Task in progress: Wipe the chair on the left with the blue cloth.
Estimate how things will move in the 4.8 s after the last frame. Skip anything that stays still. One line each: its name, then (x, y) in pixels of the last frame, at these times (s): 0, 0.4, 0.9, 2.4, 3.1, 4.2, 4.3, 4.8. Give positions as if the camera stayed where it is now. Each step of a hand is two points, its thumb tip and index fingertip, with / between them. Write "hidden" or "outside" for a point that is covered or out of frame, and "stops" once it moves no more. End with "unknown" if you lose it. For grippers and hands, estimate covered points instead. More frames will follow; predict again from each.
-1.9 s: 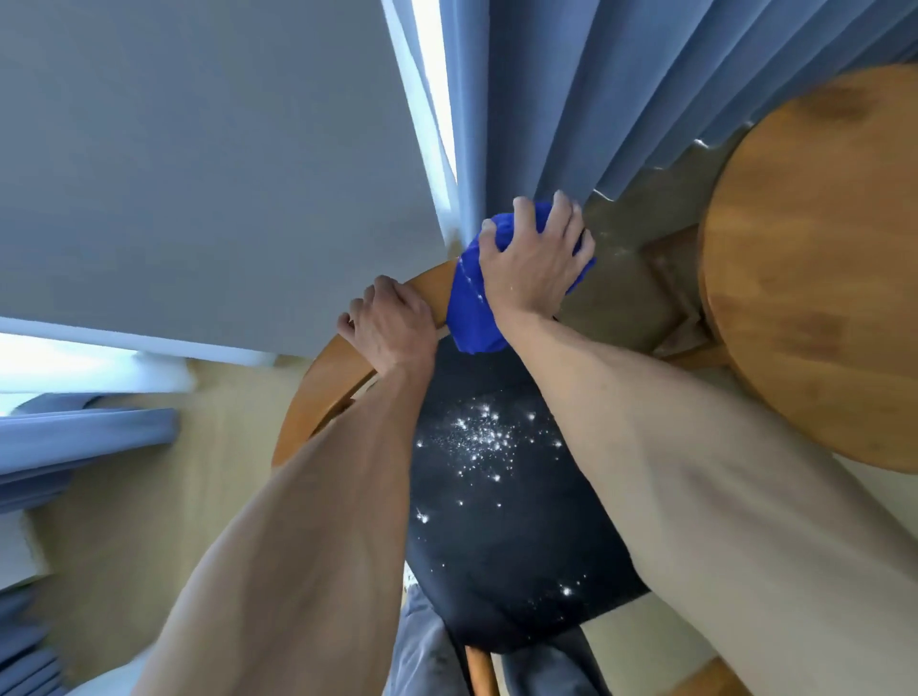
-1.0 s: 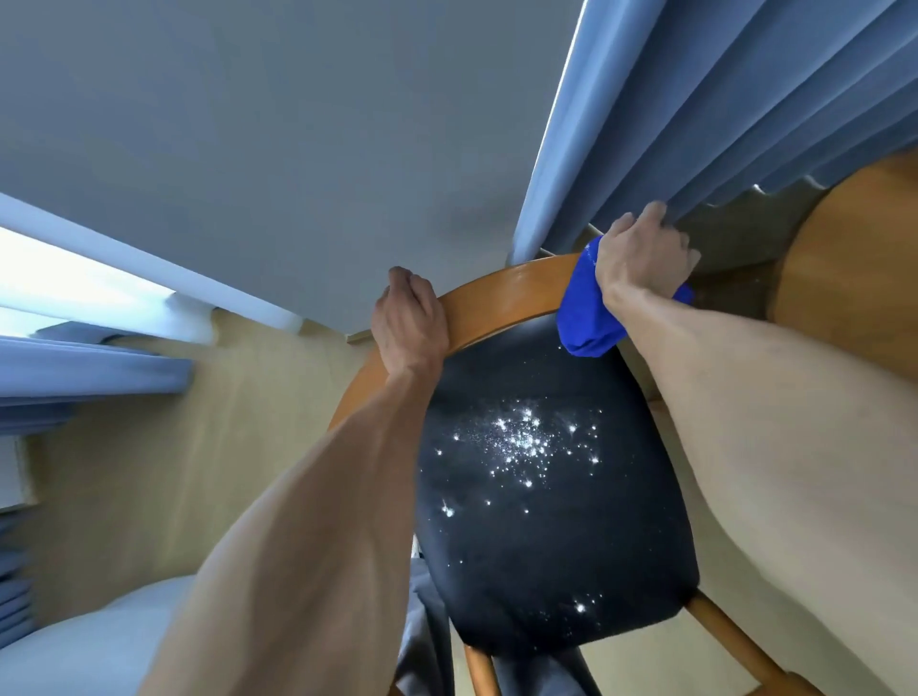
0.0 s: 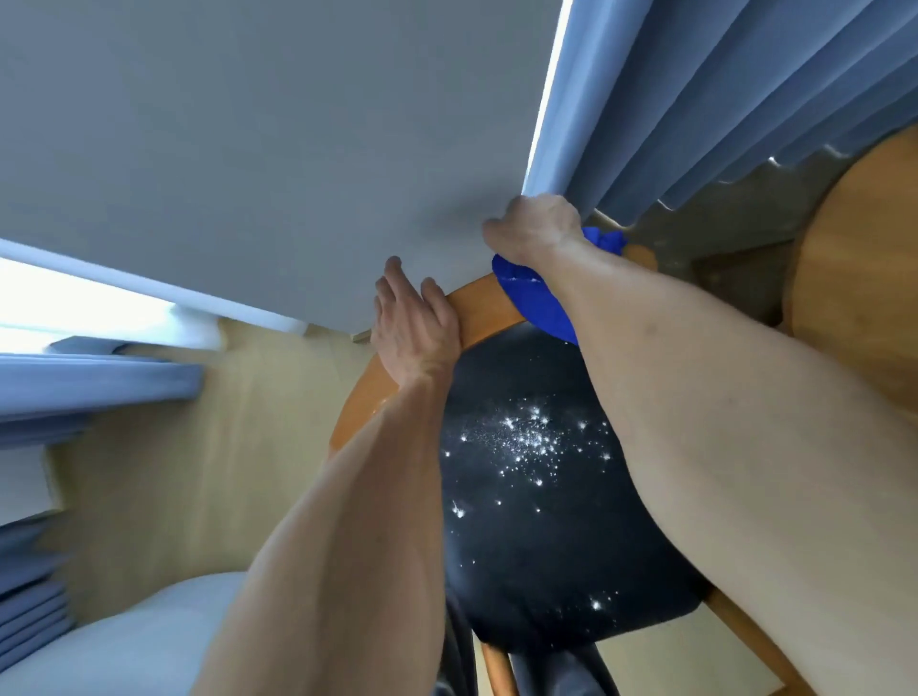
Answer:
blue cloth: (548, 284) (513, 300) (362, 407) (291, 593) outside outside outside outside
left hand: (417, 284)/(393, 262) (398, 308)/(395, 278) (312, 387)/(334, 372) (254, 629)/(302, 611) outside outside outside outside
right hand: (509, 222)/(513, 235) (498, 237)/(515, 259) (316, 341)/(313, 351) (393, 542)/(392, 511) outside/(528, 676) outside outside outside

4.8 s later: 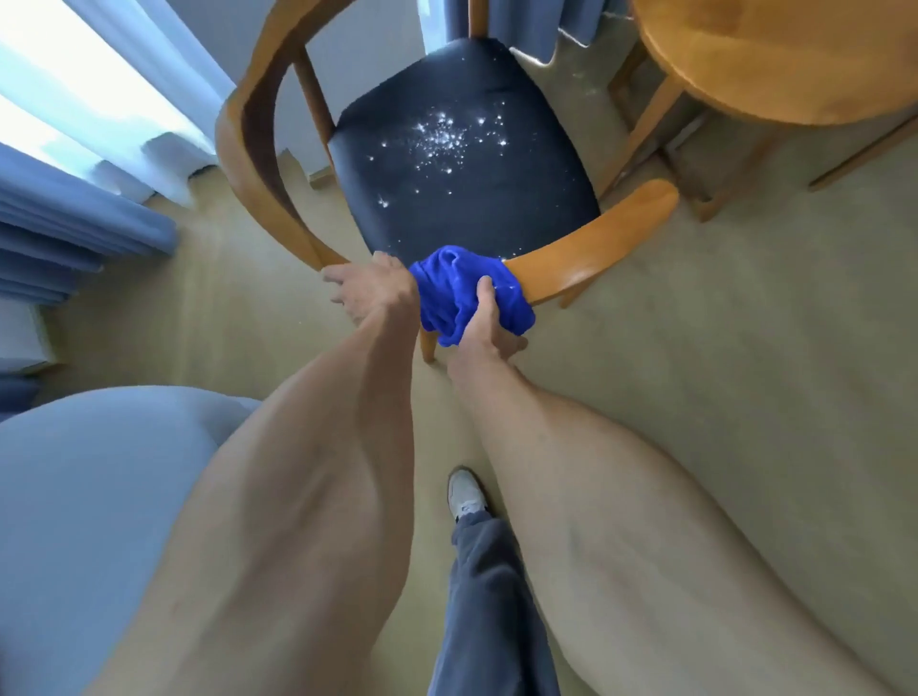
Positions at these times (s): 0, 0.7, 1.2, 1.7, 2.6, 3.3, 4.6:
blue cloth: (465, 291) (614, 224) (632, 216) (592, 219) (368, 259) (293, 175) outside
left hand: (370, 263)/(333, 278) (484, 229)/(467, 218) (529, 184)/(519, 179) (452, 205)/(446, 201) (206, 173)/(230, 178) (226, 170)/(219, 161) outside
right hand: (483, 271)/(500, 315) (676, 186)/(693, 208) (630, 174)/(641, 172) (566, 203)/(568, 201) (329, 230)/(348, 244) (258, 153)/(280, 162) outside

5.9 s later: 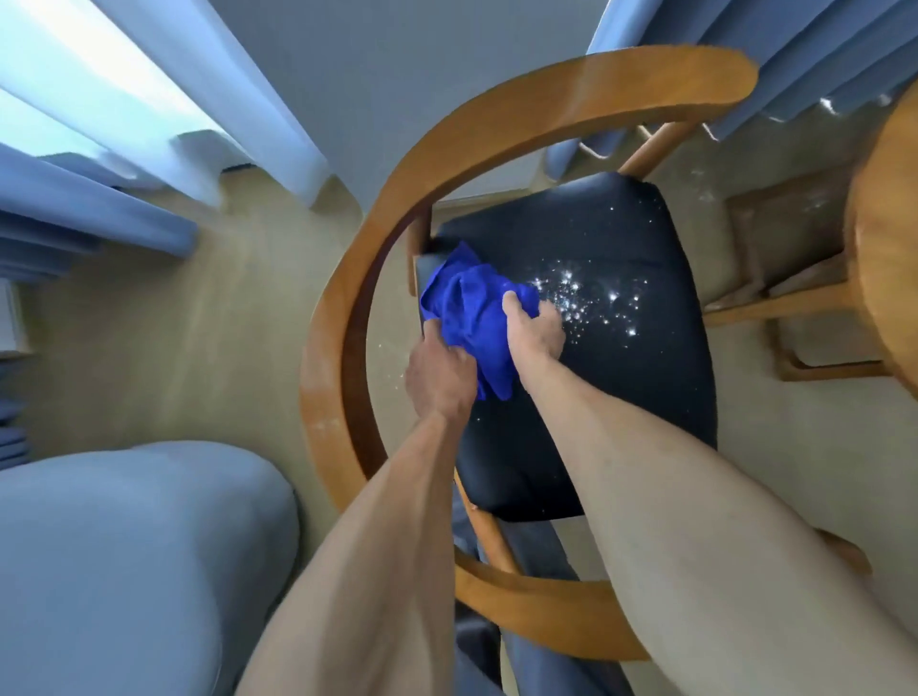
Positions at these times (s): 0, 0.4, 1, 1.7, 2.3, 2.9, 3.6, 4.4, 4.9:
blue cloth: (476, 310) (473, 309) (473, 300) (489, 258) (483, 253) (498, 242) (610, 205) (484, 234) (616, 221)
left hand: (445, 351)/(445, 330) (459, 342)/(437, 309) (468, 339)/(455, 326) (477, 306)/(462, 278) (437, 315)/(427, 309) (442, 300)/(424, 282) (443, 304)/(425, 286) (442, 306)/(424, 298) (480, 290)/(458, 263)
right hand: (511, 290)/(520, 309) (507, 303)/(521, 301) (509, 297)/(513, 289) (502, 264)/(532, 214) (484, 285)/(494, 232) (500, 240)/(483, 220) (603, 183)/(632, 167) (445, 233)/(460, 221) (619, 206)/(626, 188)

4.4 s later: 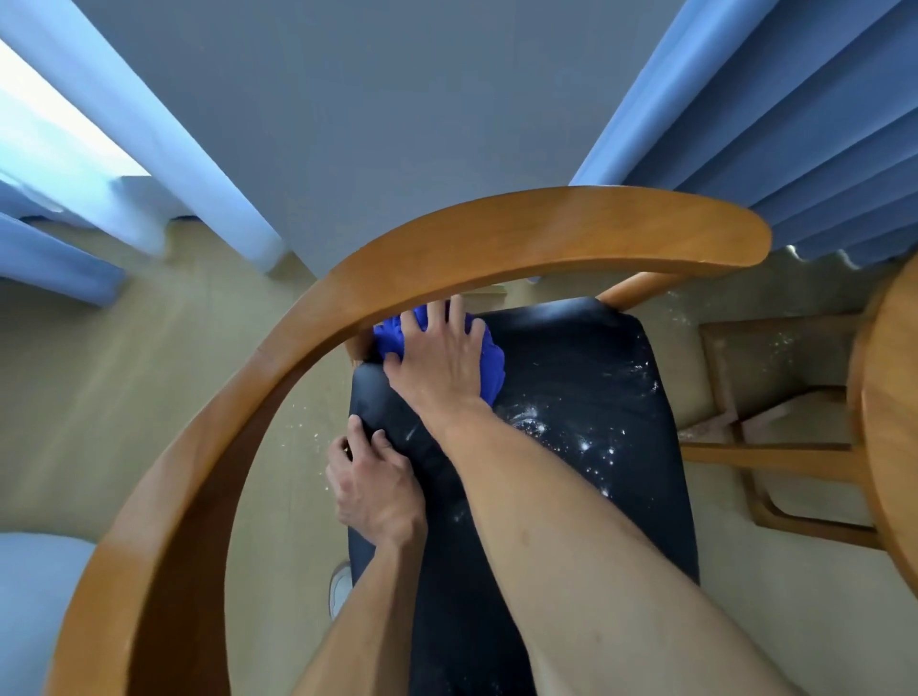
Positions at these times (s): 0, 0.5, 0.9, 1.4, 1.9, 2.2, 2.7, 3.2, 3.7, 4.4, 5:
blue cloth: (442, 353) (598, 358) (656, 448) (658, 510) (662, 533) (676, 593) (668, 663) (514, 451) (375, 392) (404, 367) (386, 401)
left hand: (378, 436)/(359, 420) (428, 423)/(406, 384) (529, 414)/(517, 373) (462, 471)/(448, 427) (498, 531)/(488, 478) (540, 597)/(532, 535) (578, 617)/(583, 557) (394, 565)/(353, 541) (345, 459)/(314, 406) (430, 386)/(360, 348) (361, 431)/(352, 438)
right hand: (395, 348)/(416, 334) (602, 343)/(611, 323) (688, 420)/(692, 417) (683, 497)/(702, 498) (681, 526)/(704, 522) (702, 587)/(717, 583) (719, 654)/(725, 650) (564, 438)/(561, 433) (386, 373)/(401, 343) (529, 382)/(538, 347) (521, 401)/(538, 355)

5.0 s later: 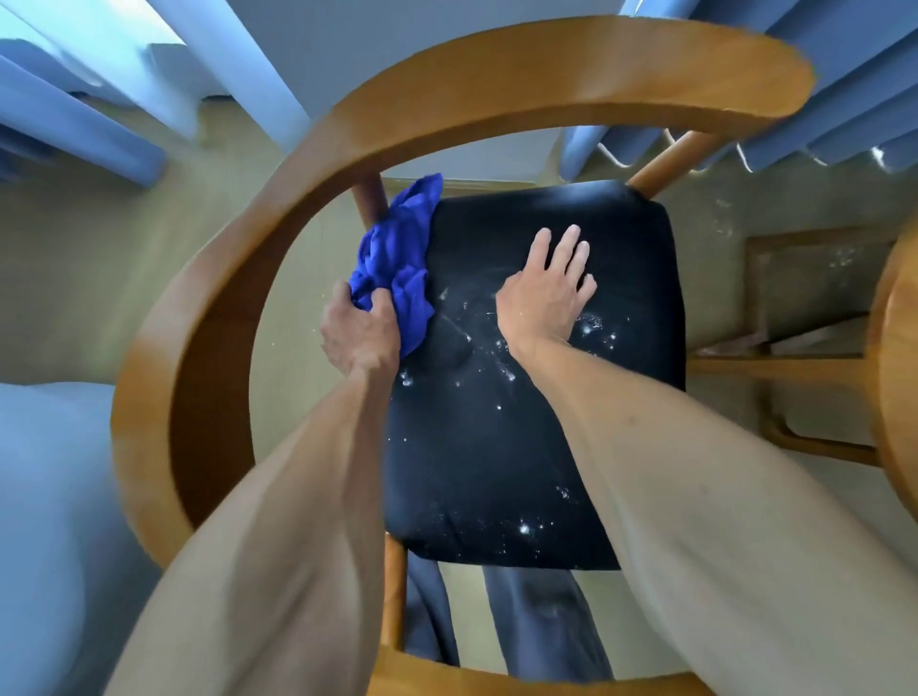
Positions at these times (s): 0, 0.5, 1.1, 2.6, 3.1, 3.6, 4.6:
blue cloth: (397, 267) (366, 414) (376, 331) (617, 299) (608, 314) (447, 301) (684, 403)
left hand: (373, 291)/(365, 299) (351, 424)/(346, 424) (406, 330)/(392, 337) (382, 359)/(376, 367) (369, 382)/(362, 356) (356, 413)/(362, 404) (540, 404)/(536, 359)
right hand: (529, 279)/(551, 233) (519, 341)/(540, 296) (578, 340)/(587, 305) (601, 311)/(616, 293) (591, 324)/(616, 318) (450, 357)/(464, 330) (693, 390)/(704, 383)

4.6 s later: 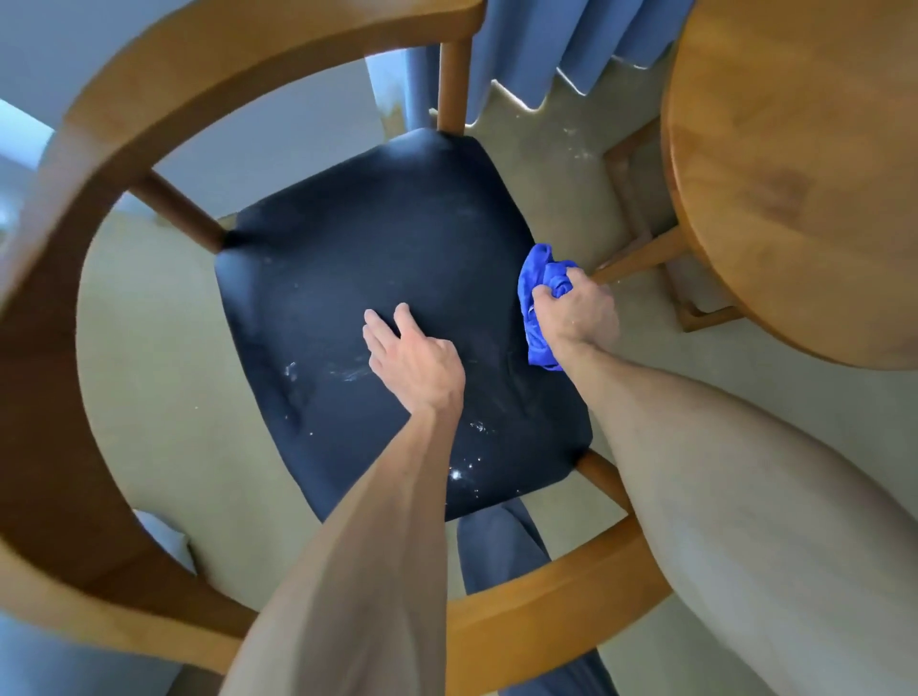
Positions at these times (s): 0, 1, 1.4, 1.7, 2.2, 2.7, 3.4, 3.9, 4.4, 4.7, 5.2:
blue cloth: (548, 304) (273, 228) (280, 235) (276, 311) (442, 295) (540, 334) (334, 346) (402, 428) (300, 390) (288, 361) (347, 423)
left hand: (412, 351)/(398, 312) (210, 396)/(188, 382) (230, 405)/(201, 376) (222, 431)/(181, 411) (323, 393)/(299, 369) (355, 407)/(330, 379) (278, 479)/(282, 457) (192, 490)/(166, 444) (285, 513)/(282, 506) (262, 501)/(263, 493) (302, 459)/(260, 433)
right hand: (547, 289)/(560, 280) (183, 223)/(232, 197) (217, 272)/(260, 220) (266, 381)/(266, 339) (435, 347)/(444, 314) (535, 332)/(560, 312) (307, 372)/(302, 334) (395, 445)/(382, 415) (317, 396)/(283, 369) (270, 400)/(260, 368) (374, 430)/(348, 392)

